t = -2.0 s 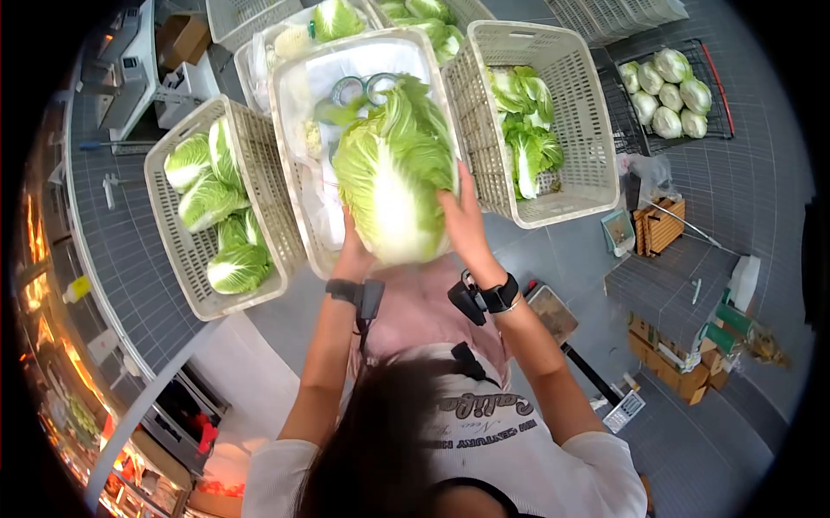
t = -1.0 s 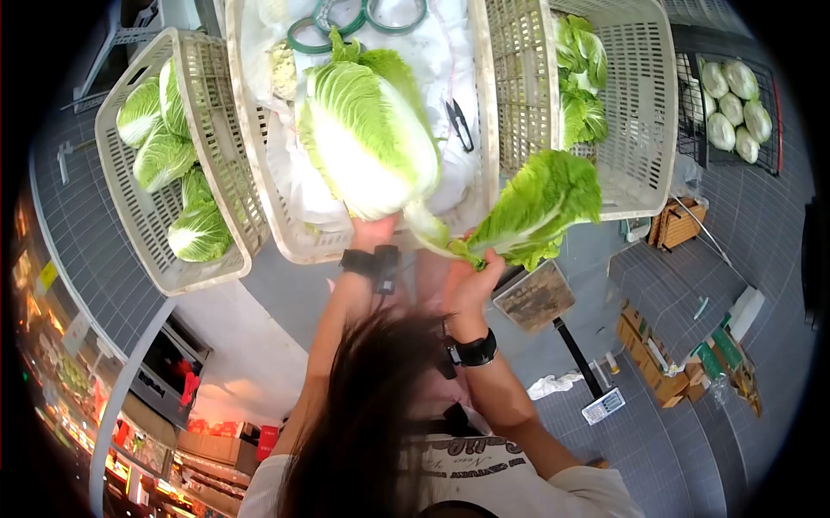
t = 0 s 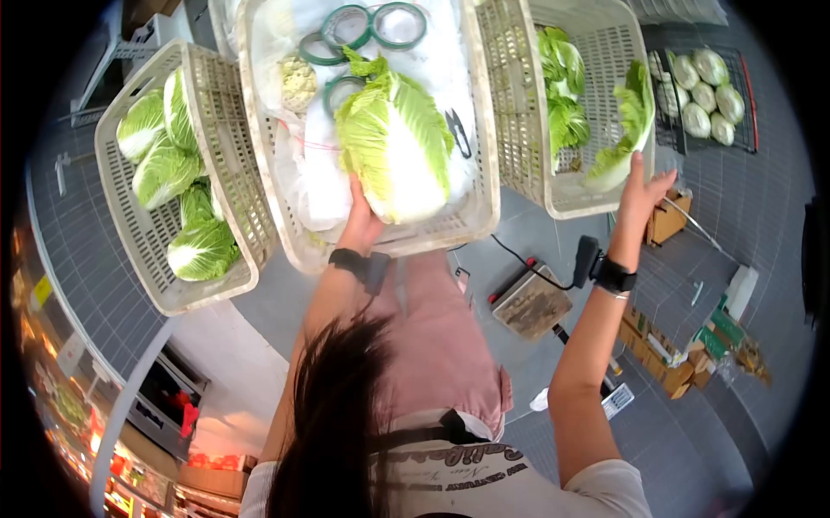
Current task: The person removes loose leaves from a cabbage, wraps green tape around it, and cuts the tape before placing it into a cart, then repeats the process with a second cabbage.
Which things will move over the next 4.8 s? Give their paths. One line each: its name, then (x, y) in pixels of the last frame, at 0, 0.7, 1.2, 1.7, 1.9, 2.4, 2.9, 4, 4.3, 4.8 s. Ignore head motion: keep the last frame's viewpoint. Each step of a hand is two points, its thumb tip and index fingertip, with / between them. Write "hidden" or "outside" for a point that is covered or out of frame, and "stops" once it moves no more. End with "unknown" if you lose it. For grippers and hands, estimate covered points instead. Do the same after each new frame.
dark green cabbage leaf: (625, 127) (572, 126) stops
broad light green cabbage leaf: hidden (427, 146) (427, 144) (455, 237) (440, 254) (410, 266) (401, 257) (402, 287) (384, 304) (459, 276)
left hand: (354, 174)/(381, 166) (366, 186)/(349, 170) (405, 207)/(390, 184) (427, 276)/(417, 259) (412, 287)/(408, 273) (399, 253)/(401, 237) (408, 240)/(405, 230) (414, 240)/(405, 232) (398, 258)/(377, 254) (466, 299)/(471, 286)
right hand: (632, 156)/(658, 163) (411, 175)/(433, 144) (431, 181)/(447, 161) (487, 223)/(465, 218) (467, 246)/(449, 240) (420, 236)/(416, 235) (419, 235)/(421, 238) (412, 238)/(418, 238) (396, 258)/(400, 256) (472, 305)/(474, 296)

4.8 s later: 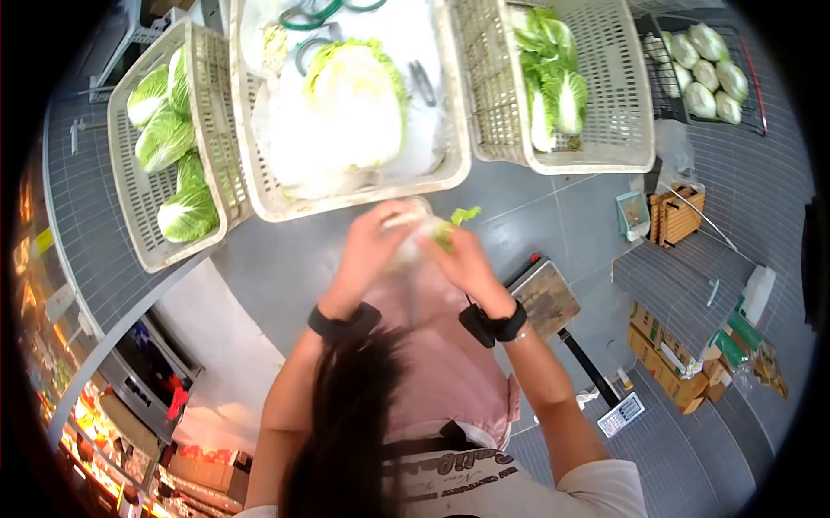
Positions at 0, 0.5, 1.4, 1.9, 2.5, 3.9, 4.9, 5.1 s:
large napa cabbage: (355, 106) (355, 106) (355, 106) (343, 108) (378, 111) (353, 83) (352, 82) (339, 89)
broad light green cabbage leaf: (428, 231) (589, 105) (545, 70) stops
left hand: (410, 225)/(416, 211) (599, 136)/(625, 124) (351, 97)/(335, 82) (319, 104)/(302, 106) (325, 98)/(363, 90) (368, 125)/(337, 99) (346, 86)/(311, 81) (311, 95)/(300, 94)
right hand: (425, 242)/(429, 234) (623, 144)/(624, 117) (435, 121)/(439, 113) (361, 104)/(383, 86) (410, 84)/(419, 72) (416, 88)/(408, 83) (375, 85)/(387, 82) (355, 110)/(383, 86)

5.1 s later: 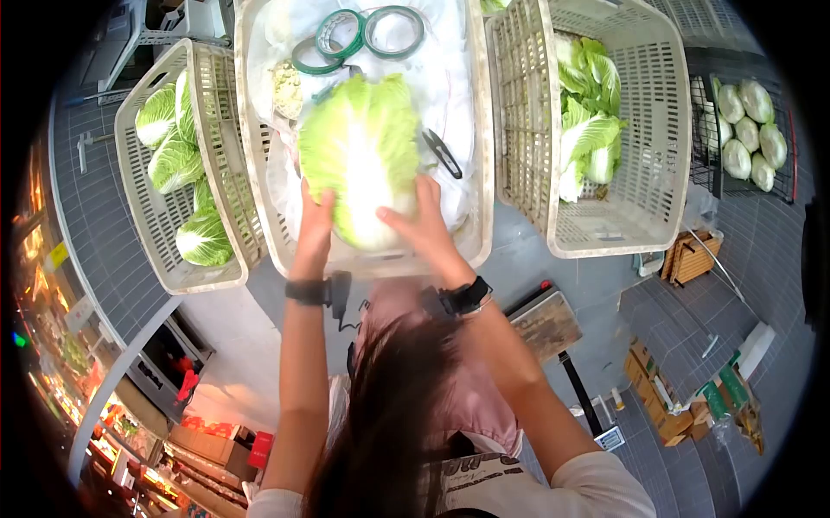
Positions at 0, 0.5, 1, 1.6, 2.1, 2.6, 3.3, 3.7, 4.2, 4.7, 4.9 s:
large napa cabbage: (361, 161) (380, 197) (402, 163) (396, 165) (380, 158) (381, 173) (379, 175) (388, 178) stops
pale yellow-green cabbage leaf: hidden hidden hidden hidden hidden hidden (350, 209) (326, 281) (409, 285) (463, 258) (416, 287)
left hand: (329, 186)/(317, 167) (319, 208)/(356, 198) (374, 119)/(405, 121) (339, 160)/(357, 150) (326, 164)/(343, 150) (325, 164)/(348, 157) (338, 236)/(321, 218) (316, 293)/(320, 286) (394, 321)/(406, 322) (363, 363)/(379, 345) (394, 291)/(390, 255)
right hand: (377, 213)/(408, 171) (426, 194)/(421, 164) (495, 154)/(467, 137) (424, 178)/(454, 137) (397, 170)/(429, 142) (390, 196)/(428, 154) (396, 201)/(425, 165) (383, 269)/(400, 260) (393, 276)/(399, 271) (405, 296)/(409, 275) (413, 302)/(421, 289)

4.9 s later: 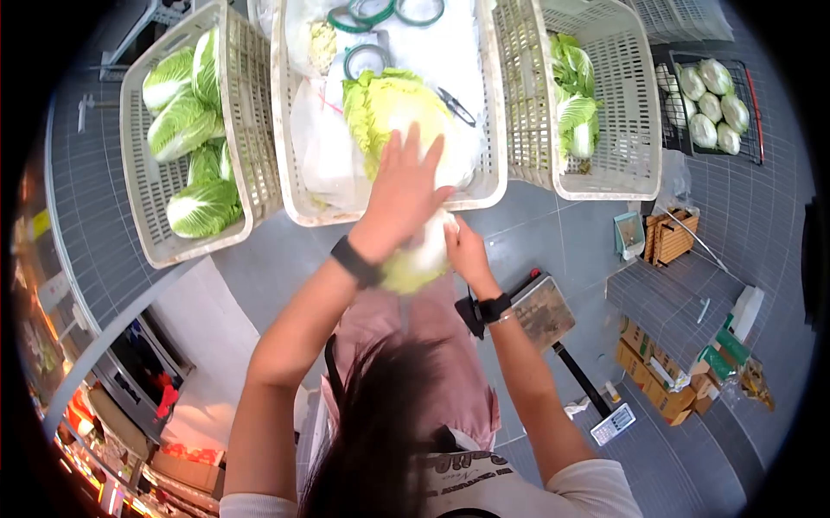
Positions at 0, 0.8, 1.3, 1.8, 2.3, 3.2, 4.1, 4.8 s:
large napa cabbage: (405, 127) (408, 140) (385, 154) (381, 147) (418, 128) (401, 114) (406, 101) (406, 101)
pale yellow-green cabbage leaf: (421, 256) (565, 148) stops
green tape roll: (367, 65) (367, 65) (367, 65) (367, 65) (367, 65) (324, 48) (351, 87) (491, 114)
left hand: (441, 185)/(442, 142) (368, 155)/(366, 151) (358, 140)/(352, 138) (369, 132)/(371, 127) (374, 105)/(370, 96) (313, 51)/(309, 48) (339, 82)/(349, 73) (464, 112)/(457, 99)
right hand: (441, 232)/(446, 222) (541, 179)/(556, 186) (494, 155)/(503, 143) (425, 129)/(437, 95) (427, 138)/(461, 106) (422, 123)/(446, 86) (381, 94)/(389, 88) (491, 114)/(496, 110)

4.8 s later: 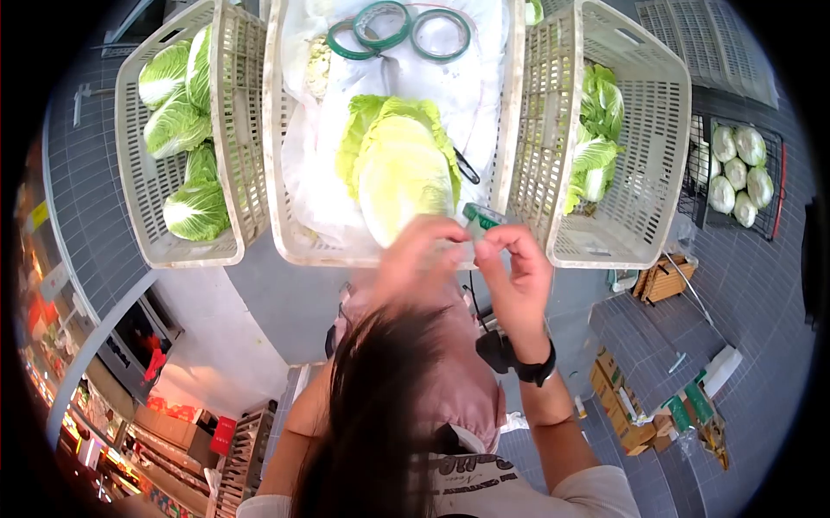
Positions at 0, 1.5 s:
green tape roll: (485, 223) (447, 223)
left hand: (449, 241)/(446, 222) (344, 228)/(347, 233)
right hand: (478, 248)/(484, 244) (455, 259)/(467, 252)

